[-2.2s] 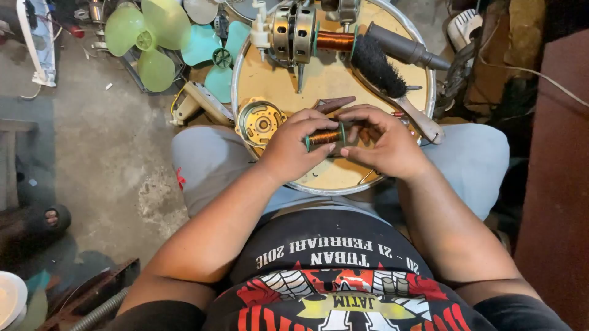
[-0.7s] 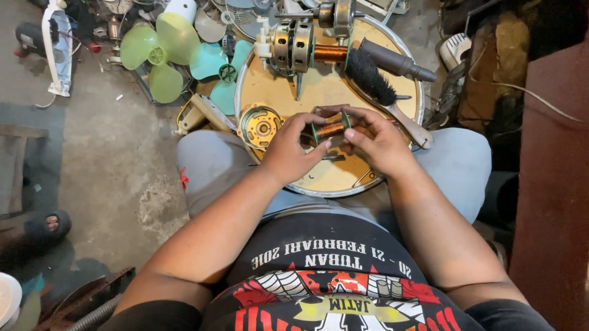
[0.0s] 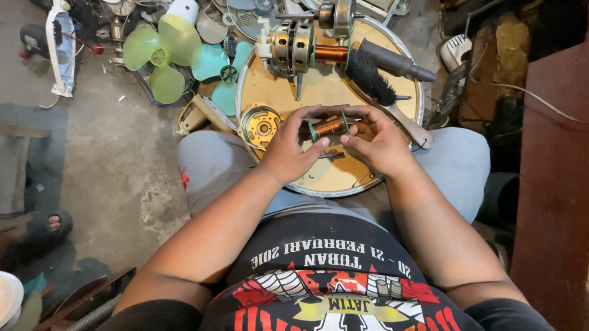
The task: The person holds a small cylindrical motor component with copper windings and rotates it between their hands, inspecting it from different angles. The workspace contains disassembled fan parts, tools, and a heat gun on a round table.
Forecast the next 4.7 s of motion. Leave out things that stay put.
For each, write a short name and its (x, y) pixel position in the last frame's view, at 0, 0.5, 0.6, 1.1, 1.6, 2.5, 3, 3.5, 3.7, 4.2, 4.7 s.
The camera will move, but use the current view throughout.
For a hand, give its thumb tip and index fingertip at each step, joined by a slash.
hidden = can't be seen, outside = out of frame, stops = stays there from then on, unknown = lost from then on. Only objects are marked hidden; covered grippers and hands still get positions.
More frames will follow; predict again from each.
left hand: (323, 140)/(315, 109) (324, 142)/(320, 110) (323, 136)/(310, 105) (326, 139)/(312, 103) (322, 135)/(311, 107) (318, 133)/(310, 126) (322, 136)/(312, 130) (323, 138)/(314, 128) (318, 124)/(312, 123) (315, 126)/(311, 123) (316, 130)/(312, 125)
right hand: (343, 143)/(348, 114) (339, 139)/(344, 132) (342, 138)/(344, 130) (344, 137)/(345, 126) (344, 136)/(342, 124) (343, 142)/(340, 128) (345, 134)/(341, 130) (347, 129)/(341, 126) (338, 140)/(338, 125) (338, 148)/(338, 130) (336, 150)/(336, 130)

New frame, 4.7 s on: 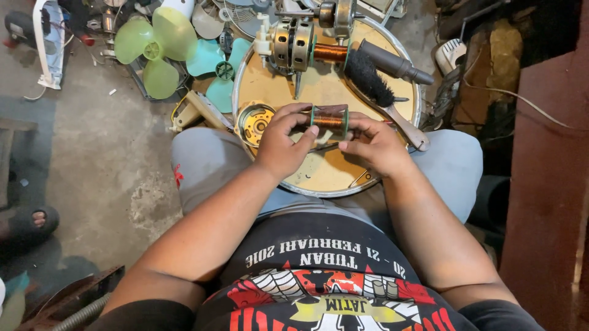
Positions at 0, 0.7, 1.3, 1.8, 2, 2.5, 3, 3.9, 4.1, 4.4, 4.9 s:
left hand: (314, 129)/(310, 124) (315, 130)/(311, 124) (313, 130)/(311, 125) (315, 135)/(310, 125) (317, 133)/(307, 116) (321, 138)/(313, 109) (316, 134)/(312, 100) (307, 126)/(311, 104) (305, 132)/(310, 106) (309, 124)/(314, 106) (309, 120)/(314, 102)
right hand: (334, 150)/(335, 130) (338, 138)/(338, 123) (335, 150)/(336, 131) (349, 126)/(345, 127) (341, 132)/(341, 126) (341, 141)/(349, 112) (342, 136)/(347, 104) (340, 145)/(350, 99) (340, 143)/(343, 113) (339, 148)/(342, 113) (331, 147)/(339, 110)

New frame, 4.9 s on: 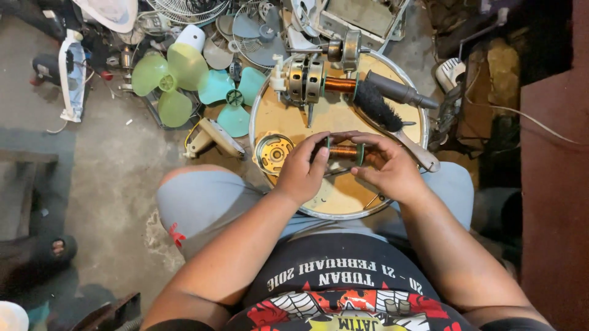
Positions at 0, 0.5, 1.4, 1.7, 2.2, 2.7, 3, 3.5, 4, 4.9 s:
left hand: (324, 149)/(328, 132) (323, 153)/(326, 132) (326, 163)/(323, 127) stops
right hand: (346, 172)/(352, 138) (344, 171)/(349, 140) (344, 168)/(351, 135) (352, 164)/(357, 134) (353, 167)/(356, 135) (350, 161)/(353, 134) (344, 171)/(353, 137) (342, 174)/(354, 133) (351, 168)/(357, 137) (343, 174)/(350, 138)

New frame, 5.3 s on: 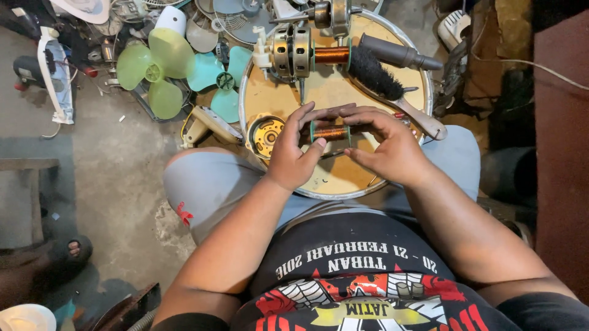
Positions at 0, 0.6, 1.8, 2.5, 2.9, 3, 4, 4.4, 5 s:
small copper wire spool with green ends: (330, 132) (332, 134) (336, 130) (336, 132) (336, 132) (337, 132) (336, 133) (337, 142) (346, 112)
left hand: (320, 142)/(311, 105) (322, 141)/(314, 106) (324, 143)/(312, 103) (322, 142)/(313, 103) (328, 142)/(316, 104) (330, 143)/(314, 103) (328, 144)/(319, 107) (302, 131)/(324, 113) (330, 139)/(334, 124)
right hand: (342, 151)/(345, 115) (337, 156)/(347, 107) (342, 150)/(348, 111) (349, 140)/(349, 112) (349, 137)/(349, 110) (346, 147)/(350, 111) (349, 150)/(352, 112) (353, 160)/(354, 121) (354, 133)/(369, 96)

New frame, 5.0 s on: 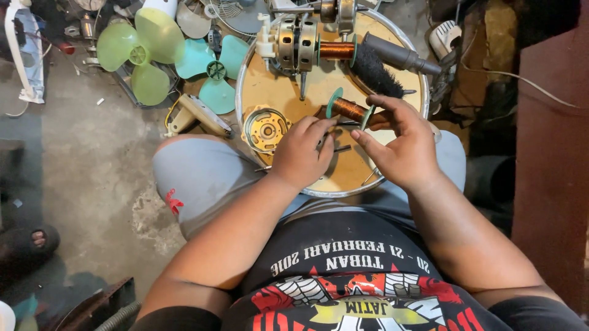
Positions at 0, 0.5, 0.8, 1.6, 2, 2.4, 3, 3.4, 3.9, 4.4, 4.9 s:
small copper wire spool with green ends: (350, 109) (351, 122) (345, 131) (343, 132) (346, 128) (343, 130) (336, 124) (340, 127) stops
left hand: (330, 137)/(334, 122) (329, 136)/(336, 127) (332, 137)/(339, 126) (335, 147)/(327, 115) (337, 145)/(330, 115) (329, 146)/(324, 112) (325, 143)/(320, 108) (326, 139)/(326, 111) (343, 135)/(325, 109) (336, 138)/(329, 115) (333, 139)/(327, 113)
right hand: (355, 132)/(374, 95) (351, 136)/(368, 106) (354, 141)/(356, 112) (355, 140)/(357, 110) (364, 128)/(359, 107) (361, 131)/(359, 105) (354, 135)/(362, 107) (359, 121)/(359, 121) (358, 124)/(355, 122) (356, 130)/(353, 124) (358, 132)/(353, 126)

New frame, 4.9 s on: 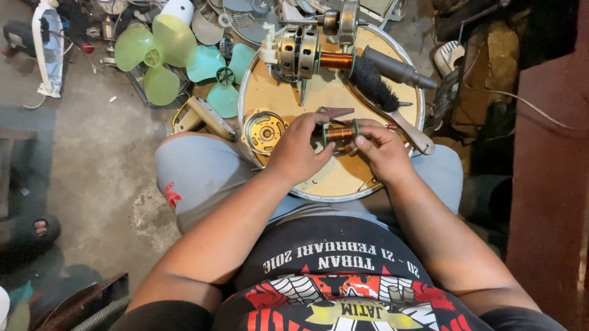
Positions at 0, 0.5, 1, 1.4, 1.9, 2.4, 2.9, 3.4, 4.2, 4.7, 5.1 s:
left hand: (330, 145)/(325, 119) (335, 145)/(327, 116) (336, 141)/(328, 115) (336, 137)/(324, 113) (337, 136)/(324, 111) (336, 142)/(325, 112) (339, 140)/(328, 110) (339, 143)/(326, 111) (331, 141)/(325, 115) stops
right hand: (355, 140)/(351, 134) (355, 143)/(351, 133) (348, 152)/(352, 132) (346, 150)/(346, 134) (353, 146)/(351, 130) (346, 151)/(345, 132) (354, 148)/(353, 130) (353, 146)/(350, 132) (354, 140)/(348, 134) stops

